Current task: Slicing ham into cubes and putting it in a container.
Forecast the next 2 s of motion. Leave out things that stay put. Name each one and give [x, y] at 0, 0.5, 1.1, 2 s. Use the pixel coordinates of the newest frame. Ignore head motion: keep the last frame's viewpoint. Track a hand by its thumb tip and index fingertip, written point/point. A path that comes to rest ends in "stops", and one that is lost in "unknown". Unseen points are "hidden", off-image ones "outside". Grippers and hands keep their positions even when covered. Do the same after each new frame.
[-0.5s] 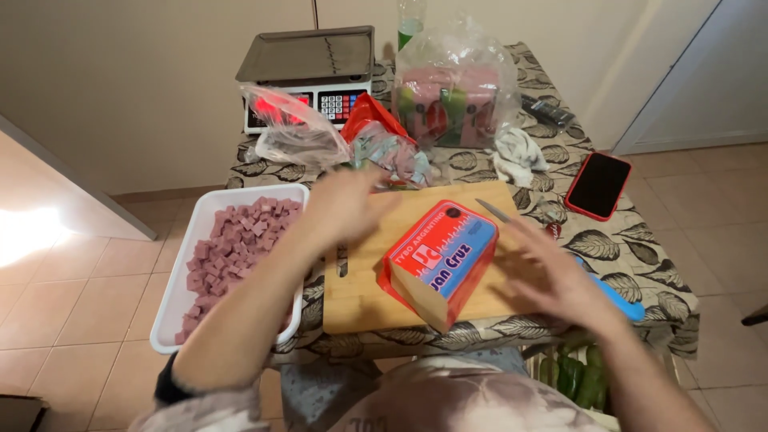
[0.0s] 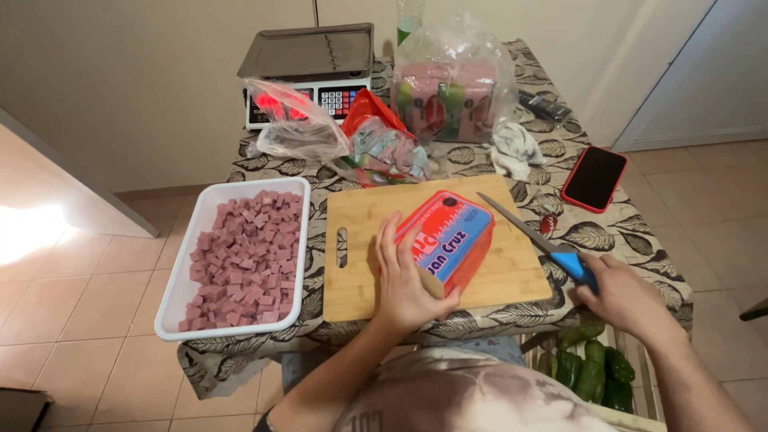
knife with blue handle: [550, 248] [530, 240] [475, 251] [460, 223]
left hand: [460, 291]/[413, 221] [448, 253]/[391, 190] [465, 164]/[460, 160] [431, 170]/[444, 160]
right hand: [579, 290]/[584, 254] [549, 277]/[555, 278] [499, 283]/[511, 273] [496, 247]/[514, 239]

